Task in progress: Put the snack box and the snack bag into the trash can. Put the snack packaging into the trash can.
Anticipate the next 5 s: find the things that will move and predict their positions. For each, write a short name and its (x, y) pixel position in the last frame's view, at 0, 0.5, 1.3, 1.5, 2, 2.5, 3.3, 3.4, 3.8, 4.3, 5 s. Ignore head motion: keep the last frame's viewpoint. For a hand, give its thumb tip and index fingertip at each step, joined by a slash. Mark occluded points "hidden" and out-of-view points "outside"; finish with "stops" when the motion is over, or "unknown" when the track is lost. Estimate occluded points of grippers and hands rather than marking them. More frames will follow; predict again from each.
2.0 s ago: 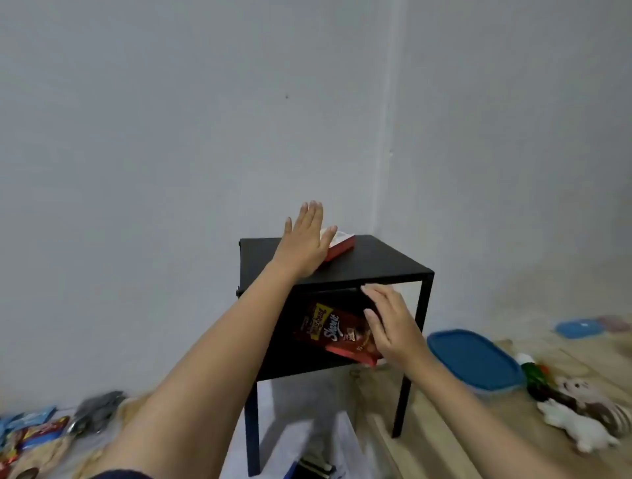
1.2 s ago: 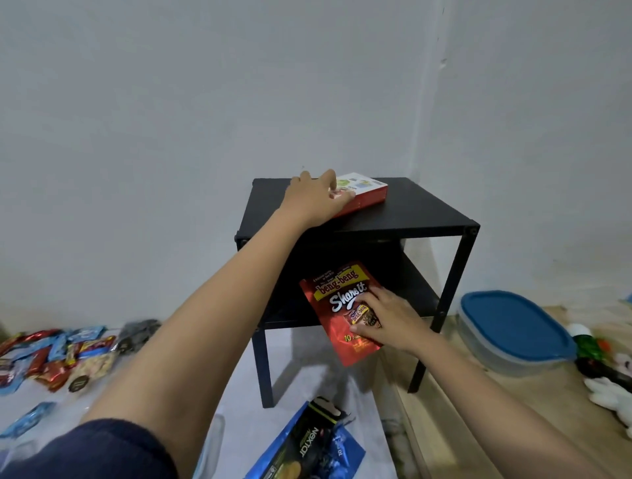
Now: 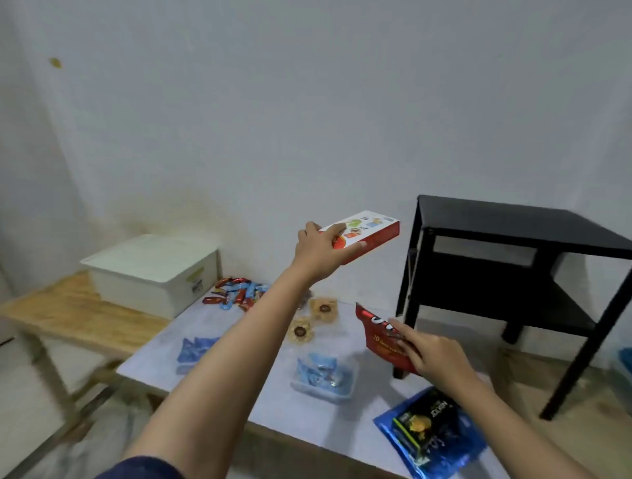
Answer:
red and white snack box: (361, 232) (15, 327) outside outside outside outside hidden hidden hidden hidden hidden
red Beng-Beng snack bag: (383, 338) (149, 360) outside outside outside hidden hidden hidden hidden hidden hidden
blue Kalpa snack bag: (439, 442) (439, 442) (439, 442) (439, 442) (439, 442) (439, 442) (439, 442) (439, 442) (439, 442) (439, 442) outside
left hand: (363, 240)/(345, 224) (26, 336)/outside outside outside outside outside outside (7, 402)/(8, 404) (298, 366)/(291, 352) (433, 397)/(424, 382) (441, 424)/(433, 382)
right hand: (397, 342)/(387, 315) (156, 352)/(144, 328) outside outside outside outside (62, 398)/(77, 383) (116, 386)/(130, 367) (393, 411)/(399, 394) (493, 456)/(501, 443) (435, 446)/(459, 413)

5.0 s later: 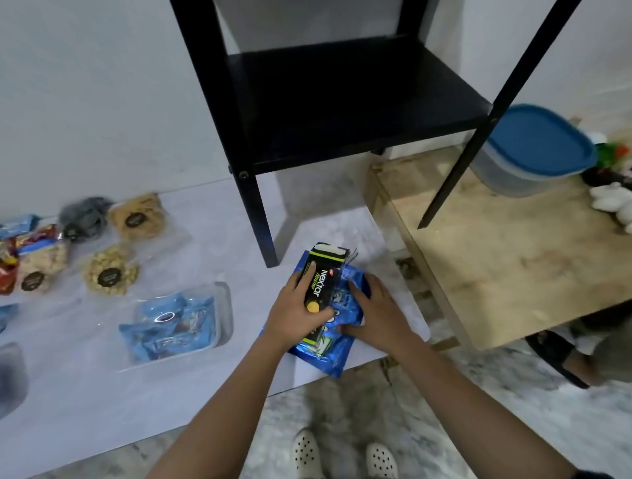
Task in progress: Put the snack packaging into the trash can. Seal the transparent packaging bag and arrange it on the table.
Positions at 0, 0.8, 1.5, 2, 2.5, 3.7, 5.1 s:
black Nextar snack box: (321, 291) (317, 286) (214, 300) outside hidden outside hidden
blue Kalpa snack bag: (336, 326) (342, 328) (295, 299) outside outside outside hidden
left hand: (334, 309)/(313, 260) (336, 309)/(309, 263) (228, 374)/(162, 304) unknown
right hand: (334, 325)/(349, 274) (357, 306)/(343, 281) (310, 278)/(279, 267) outside unknown

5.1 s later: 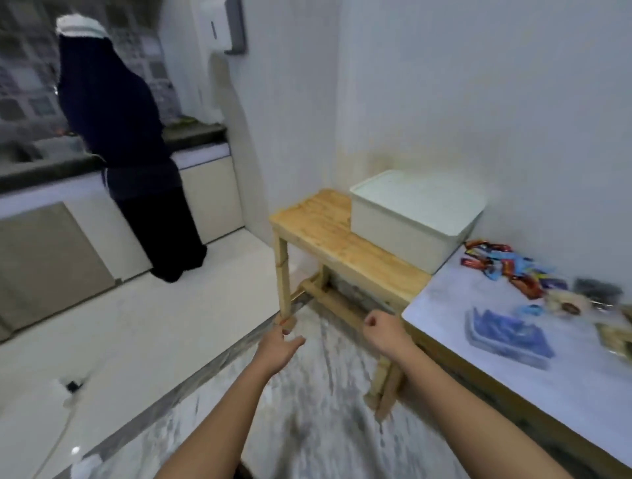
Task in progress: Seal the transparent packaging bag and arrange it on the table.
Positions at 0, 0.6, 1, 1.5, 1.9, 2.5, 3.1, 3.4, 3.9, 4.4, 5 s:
clear bag of pink and cream snack balls: (568, 304) (568, 304) (568, 304) (571, 303) (572, 304) (631, 289) outside outside outside outside outside
left hand: (309, 335)/(293, 334) (549, 307)/(521, 299) (597, 305)/(574, 296) (569, 319)/(574, 295) (574, 317)/(581, 291) (631, 275)/(631, 280) outside outside outside outside outside
right hand: (367, 326)/(371, 332) outside outside (595, 322)/(598, 324) (604, 321)/(596, 317) outside outside outside outside outside outside

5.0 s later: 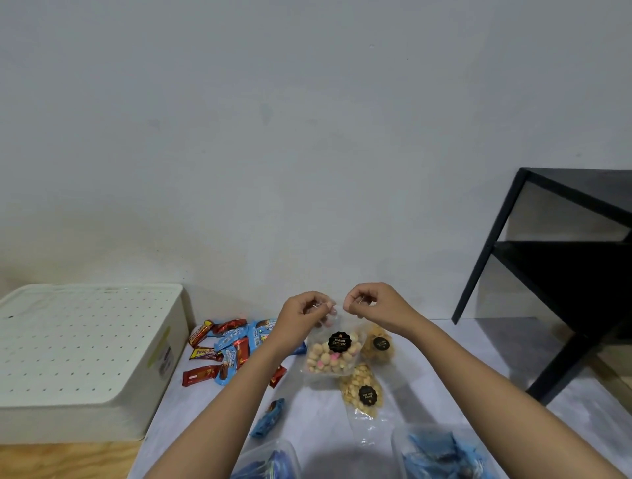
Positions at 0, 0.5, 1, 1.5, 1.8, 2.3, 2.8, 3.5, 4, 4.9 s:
clear bag of pink and cream snack balls: (335, 347) (344, 349) (338, 338) (334, 338) (334, 327) (335, 338) (333, 344) (336, 346) (335, 372) (331, 392)
left hand: (329, 305)/(335, 307) (334, 306)/(339, 309) (329, 299)/(336, 300) (330, 294)/(335, 298) (325, 291)/(331, 295) (330, 301)/(330, 303) (324, 307)/(325, 307) (328, 309)/(330, 310) (330, 340)/(330, 333) (318, 364)/(303, 370)
right hand: (346, 306)/(345, 310) (348, 305)/(349, 311) (348, 299)/(344, 305) (343, 297)/(342, 302) (357, 295)/(351, 297) (363, 307)/(354, 301) (356, 309)/(352, 306) (351, 314)/(350, 317) (348, 345)/(346, 342) (347, 382)/(348, 383)

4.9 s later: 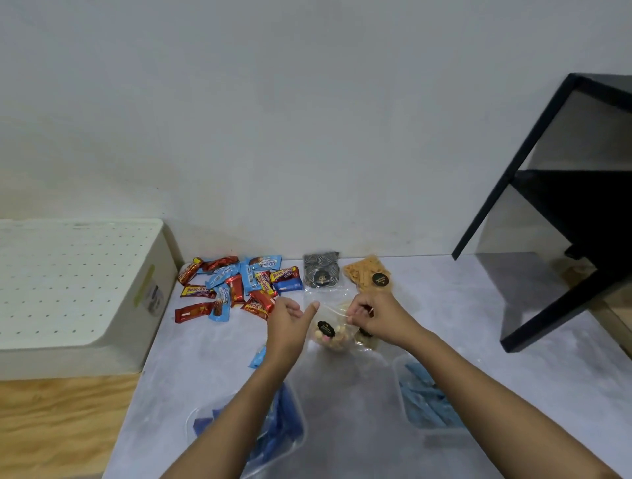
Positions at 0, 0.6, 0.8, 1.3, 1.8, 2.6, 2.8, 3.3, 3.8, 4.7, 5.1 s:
clear bag of pink and cream snack balls: (331, 330) (333, 341) (331, 341) (330, 342) (328, 340) (334, 319) (358, 300) (440, 227) (431, 230) (423, 241) (423, 241)
left hand: (317, 302)/(301, 308) (317, 313)/(323, 318) (318, 313)/(323, 319) (321, 315)/(327, 320) (320, 314)/(327, 318) (330, 304)/(309, 278) (331, 285)/(335, 274) (408, 235)/(417, 229) (404, 227)/(402, 225) (384, 287)/(385, 266) (381, 286)/(382, 263)
right hand: (347, 319)/(349, 321) (326, 324)/(330, 325) (328, 320)/(328, 324) (333, 318)/(331, 321) (338, 325)/(332, 318) (342, 307)/(339, 305) (367, 281)/(363, 277) (450, 226)/(442, 224) (437, 222)/(440, 221) (408, 302)/(415, 303) (403, 276)/(399, 274)

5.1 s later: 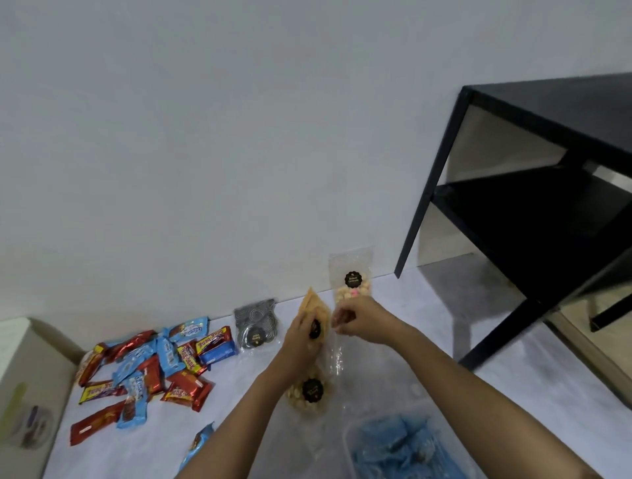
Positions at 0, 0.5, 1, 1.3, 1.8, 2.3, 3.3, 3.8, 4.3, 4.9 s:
clear bag of orange chips: (315, 324) (327, 373) (354, 356) (354, 357) (355, 357) (355, 357) (356, 363) stops
left hand: (320, 340)/(318, 310) (327, 332)/(333, 330) (331, 331)/(334, 322) (333, 334)/(336, 322) (334, 325)/(339, 323) (330, 327)/(335, 327) (335, 325)/(341, 328) (339, 328)/(343, 331) stops
right hand: (339, 329)/(334, 328) (334, 313)/(328, 317) (391, 327)/(383, 321) (392, 332)/(387, 321) (391, 329)/(395, 333) (388, 328)/(390, 332) (371, 330)/(369, 336) (365, 325)/(360, 334) (356, 329)/(353, 332) (352, 328)/(348, 333)

